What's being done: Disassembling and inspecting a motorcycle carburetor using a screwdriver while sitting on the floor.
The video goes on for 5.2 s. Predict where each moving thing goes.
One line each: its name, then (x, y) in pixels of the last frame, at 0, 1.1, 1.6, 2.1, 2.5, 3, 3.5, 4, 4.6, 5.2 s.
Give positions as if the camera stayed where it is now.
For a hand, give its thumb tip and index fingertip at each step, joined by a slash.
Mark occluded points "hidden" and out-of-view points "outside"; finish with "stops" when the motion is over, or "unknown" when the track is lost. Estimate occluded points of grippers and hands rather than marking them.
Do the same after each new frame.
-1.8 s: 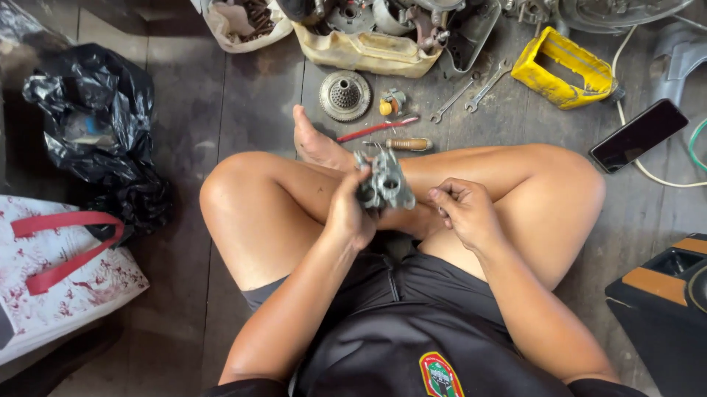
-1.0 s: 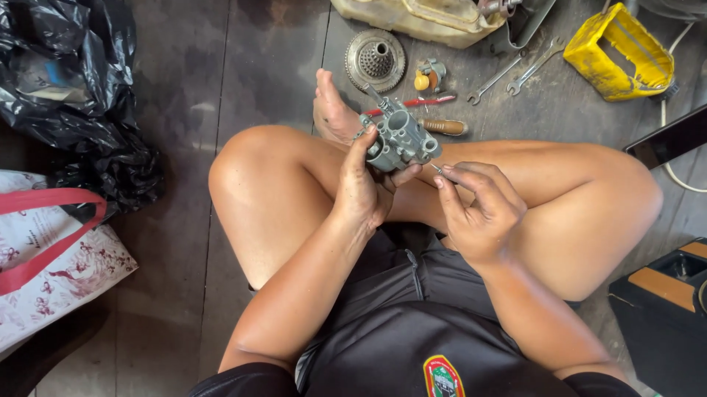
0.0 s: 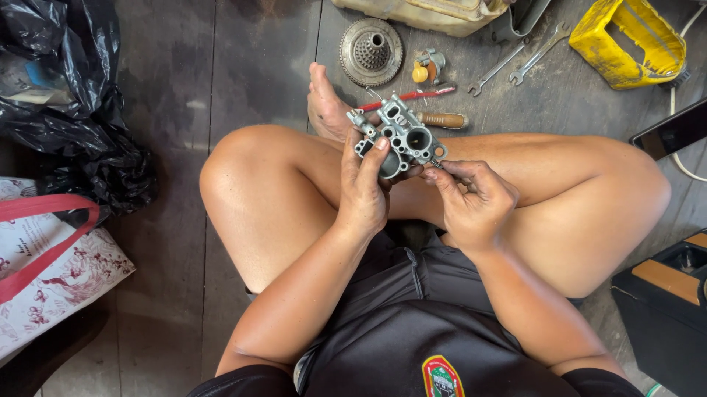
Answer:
grey metal carburetor: (398, 139) (392, 144) (374, 135) (352, 136) (364, 141) (369, 143) (371, 142) (378, 144) (397, 151) (398, 152)
wooden-handled screwdriver: (439, 119) (439, 119) (439, 119) (473, 107) (491, 197) (491, 199) (490, 201) (494, 204) (492, 223) (477, 227)
small screw with spring: (436, 164) (433, 162) (415, 144) (400, 139) (413, 148) (419, 151) (422, 153) (425, 161) (437, 178) (437, 182)
left hand: (381, 137)/(378, 115) (374, 144)/(371, 116) (341, 135)/(360, 133) (311, 142)/(350, 111) (335, 150)/(345, 112) (343, 150)/(352, 116) (356, 157)/(345, 114) (369, 160)/(355, 113) (392, 165)/(374, 116) (400, 169)/(384, 119)
right hand: (428, 166)/(440, 165) (434, 167)/(432, 165) (458, 115)/(462, 95) (488, 128)/(481, 100) (505, 212)/(517, 186) (501, 214)/(515, 187) (503, 216)/(514, 190) (501, 227)/(508, 198) (495, 245)/(497, 230) (492, 236)/(476, 231)

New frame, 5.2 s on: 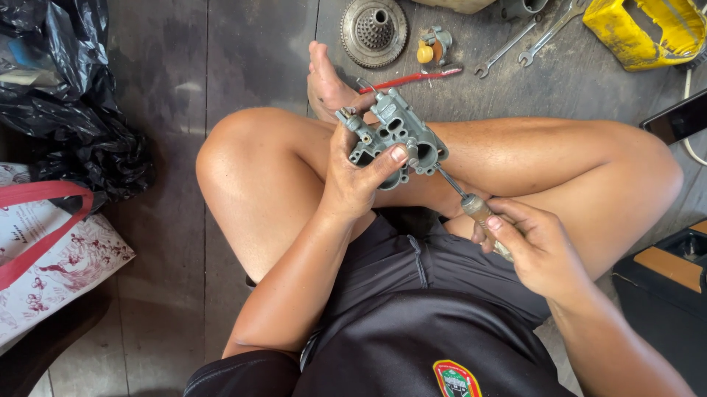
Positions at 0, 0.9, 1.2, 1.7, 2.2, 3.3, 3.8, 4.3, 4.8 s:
grey metal carburetor: (398, 136) (402, 137) (406, 136) (404, 137) (404, 135) (384, 124) (383, 121) (385, 125) (389, 124)
wooden-handled screwdriver: (479, 214) (473, 222) (472, 221) (470, 224) (466, 228) (487, 204) (492, 192) (489, 194) (486, 201)
small screw with spring: (439, 168) hidden hidden hidden hidden (424, 146) (425, 141) (423, 145) (428, 150)
left hand: (400, 154)/(383, 101) (402, 152)/(385, 101) (406, 151)/(392, 100) (407, 146)/(392, 101) (406, 144)/(390, 98) (371, 107)/(377, 101) (363, 107)/(385, 105) (372, 113)/(386, 110) (385, 121)/(375, 94)
right hand: (494, 223)/(477, 218) (481, 220)/(467, 222) (469, 234)/(469, 221) (468, 228)/(464, 221) (474, 222)/(459, 228) (474, 225)/(480, 180) (508, 215)/(513, 194) (504, 216)/(506, 190) (488, 223)/(504, 199)

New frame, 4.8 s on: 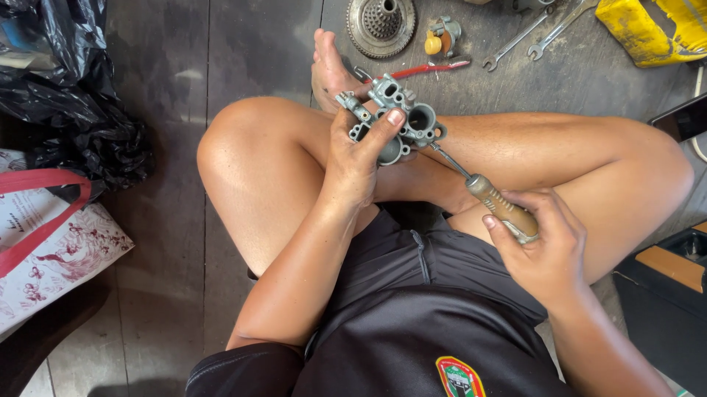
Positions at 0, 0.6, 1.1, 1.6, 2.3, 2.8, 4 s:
grey metal carburetor: (395, 119) (402, 122) (400, 123) (398, 122) (401, 125) (405, 127) (409, 133)
wooden-handled screwdriver: (492, 198) (484, 207) (485, 208) (484, 207) (484, 209) (482, 213) (484, 216)
small screw with spring: (434, 146) (437, 154) (439, 153) (437, 151) (439, 157) (441, 162) hidden
left hand: (392, 115)/(381, 88) (399, 123)/(384, 90) (398, 120)/(379, 90) (396, 118)/(380, 91) (403, 127)/(383, 90) (408, 132)/(388, 91) (414, 140)/(395, 95)
right hand: (493, 221)/(510, 197) (491, 228)/(496, 201) (485, 220)/(496, 204) (482, 218)/(495, 204) (473, 225)/(490, 202) (478, 234)/(490, 205) (478, 232)/(483, 201)

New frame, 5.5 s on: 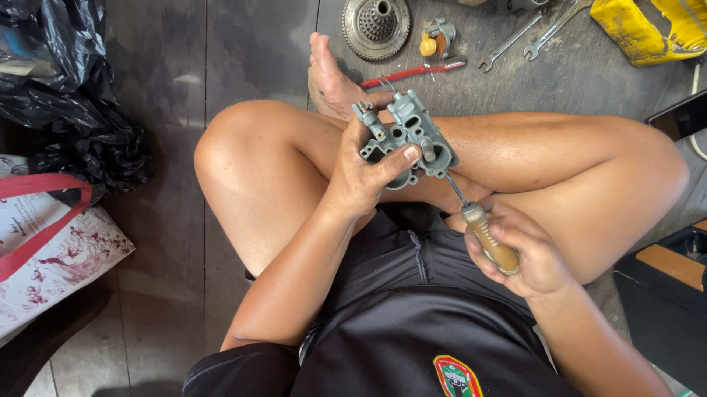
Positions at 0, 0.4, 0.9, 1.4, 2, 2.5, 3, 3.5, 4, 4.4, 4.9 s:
grey metal carburetor: (409, 139) (406, 137) (406, 138) (408, 138) (401, 126) (403, 130) (416, 144) (419, 156) (416, 176) (446, 186) (446, 196)
wooden-handled screwdriver: (482, 228) (475, 222) (471, 220) (473, 227) (470, 92) (447, 112) stops
left hand: (410, 149)/(395, 98) (407, 150)/(393, 100) (407, 154)/(395, 102) (408, 145)/(394, 99) (419, 149)/(399, 97) (422, 148)/(406, 110) (443, 160)/(412, 117) (439, 162)/(421, 115) (403, 128)/(430, 171) (408, 264)/(429, 107) (459, 237)/(462, 160)
right hand: (491, 226)/(474, 214) (482, 228)/(476, 207) (475, 227)/(465, 202) (478, 225)/(463, 200) (472, 113)/(478, 89) (470, 176)/(471, 154) (481, 155)/(477, 177) (474, 162)/(477, 184) (454, 217)/(438, 197) (484, 238)/(488, 222) (450, 258)/(447, 249)

